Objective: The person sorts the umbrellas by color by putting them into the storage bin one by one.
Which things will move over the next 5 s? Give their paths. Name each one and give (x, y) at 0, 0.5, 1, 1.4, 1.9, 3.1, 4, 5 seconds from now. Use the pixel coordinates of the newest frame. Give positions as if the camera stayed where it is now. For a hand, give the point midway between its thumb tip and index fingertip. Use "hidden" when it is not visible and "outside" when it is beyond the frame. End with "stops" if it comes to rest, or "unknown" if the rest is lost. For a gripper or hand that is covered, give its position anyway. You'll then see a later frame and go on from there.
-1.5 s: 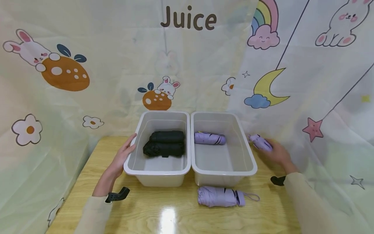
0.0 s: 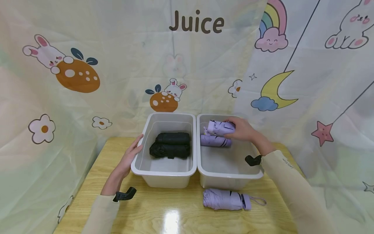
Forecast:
folded lavender umbrella: (222, 129) (215, 137) (213, 142) (212, 147) (211, 147) (218, 151) stops
folded lavender umbrella with strap: (227, 200) (227, 200) (227, 200) (227, 200) (227, 200) (227, 200) (227, 200) (218, 205)
right hand: (225, 130) (215, 138) (213, 142) (213, 147) (213, 148) (224, 129) (222, 203) (211, 206)

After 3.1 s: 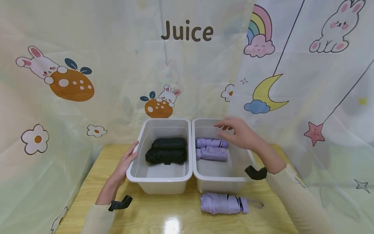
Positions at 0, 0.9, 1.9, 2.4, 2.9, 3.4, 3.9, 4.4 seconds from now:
folded lavender umbrella with strap: (224, 204) (224, 204) (215, 209) (212, 209) (221, 188) (221, 147) (213, 135) (210, 136)
right hand: (217, 132) (218, 206) (207, 210) (206, 209) (216, 189) (218, 149) (211, 134) (208, 137)

